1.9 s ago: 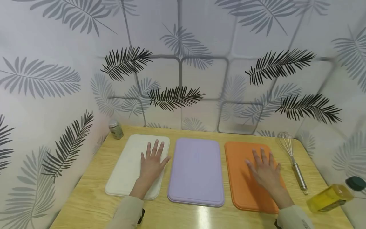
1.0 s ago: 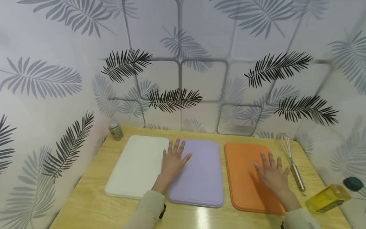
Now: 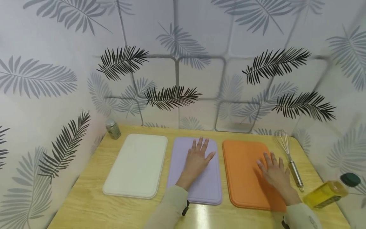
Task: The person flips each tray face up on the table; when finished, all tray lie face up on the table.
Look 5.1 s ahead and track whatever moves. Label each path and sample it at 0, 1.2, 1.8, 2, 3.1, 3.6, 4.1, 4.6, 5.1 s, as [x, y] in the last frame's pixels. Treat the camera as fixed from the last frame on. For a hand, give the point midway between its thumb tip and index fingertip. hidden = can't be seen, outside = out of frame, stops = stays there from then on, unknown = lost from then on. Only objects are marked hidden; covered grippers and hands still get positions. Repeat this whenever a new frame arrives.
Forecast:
left hand: [210, 143] [238, 163] [238, 169] [237, 171] [237, 172] stops

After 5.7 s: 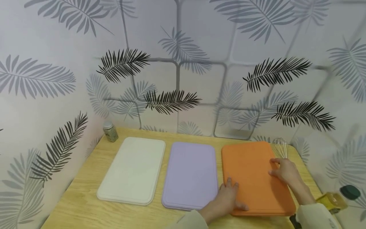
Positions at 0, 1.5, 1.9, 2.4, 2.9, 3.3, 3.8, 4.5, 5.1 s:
orange tray: [255, 177] [257, 175] [257, 174] [256, 171] [256, 168] [255, 167] [255, 164] [252, 161] [249, 162]
left hand: [240, 189] [239, 195] [237, 194] [237, 193] [237, 191] [240, 189] [247, 185] [251, 177] [249, 174]
right hand: [265, 161] [269, 156] [269, 155] [268, 151] [267, 146] [264, 142] [260, 140] [252, 136] [246, 135]

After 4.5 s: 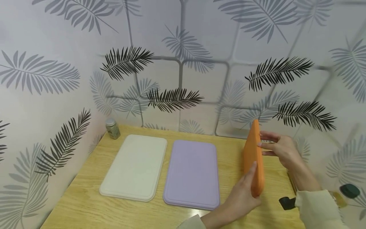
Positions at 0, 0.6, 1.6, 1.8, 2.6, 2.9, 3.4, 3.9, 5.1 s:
orange tray: [253, 159] [250, 160] [249, 162] [249, 163] [246, 167] [245, 168] [245, 171] [244, 172] [249, 173]
left hand: [252, 175] [251, 171] [248, 171] [245, 171] [232, 172] [229, 172] [224, 175] stops
right hand: [253, 135] [247, 134] [249, 134] [256, 144] [256, 166] [256, 167] [256, 168] [261, 171] [268, 172]

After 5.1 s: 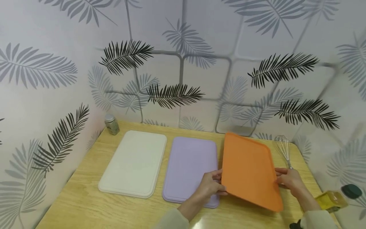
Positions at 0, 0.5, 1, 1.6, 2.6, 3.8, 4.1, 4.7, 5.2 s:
orange tray: [249, 171] [257, 171] [260, 172] [259, 174] stops
left hand: [222, 175] [228, 179] [232, 180] [232, 182] [229, 183] [227, 177] [214, 169] [182, 158] [176, 157]
right hand: [269, 170] [276, 168] [279, 168] [279, 170] [277, 170] [275, 168] [263, 162] [242, 157] [225, 153]

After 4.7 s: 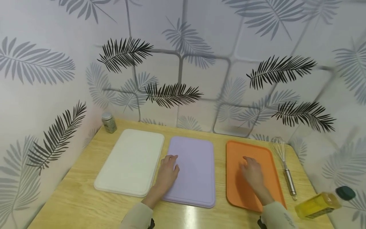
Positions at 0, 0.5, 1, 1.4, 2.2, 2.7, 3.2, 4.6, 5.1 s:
right hand: [239, 157] [222, 154] [211, 155] [206, 160] [207, 161] [207, 160] [208, 160] [212, 159] [213, 158]

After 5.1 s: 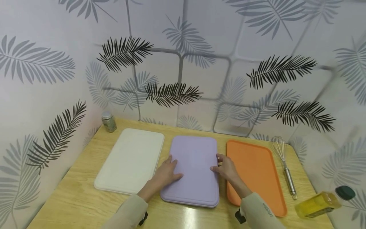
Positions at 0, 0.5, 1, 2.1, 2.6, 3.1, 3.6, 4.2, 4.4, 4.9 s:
purple tray: [192, 169] [192, 169] [193, 169] [196, 166] [199, 165] [198, 161] [197, 158] [198, 155] stops
left hand: [181, 164] [182, 176] [179, 185] [181, 185] [184, 185] [186, 184] [190, 182] [195, 176] [197, 175] [196, 172]
right hand: [213, 157] [214, 157] [214, 156] [216, 149] [217, 144] [214, 138] [209, 133] [204, 130] [204, 130] [199, 130]

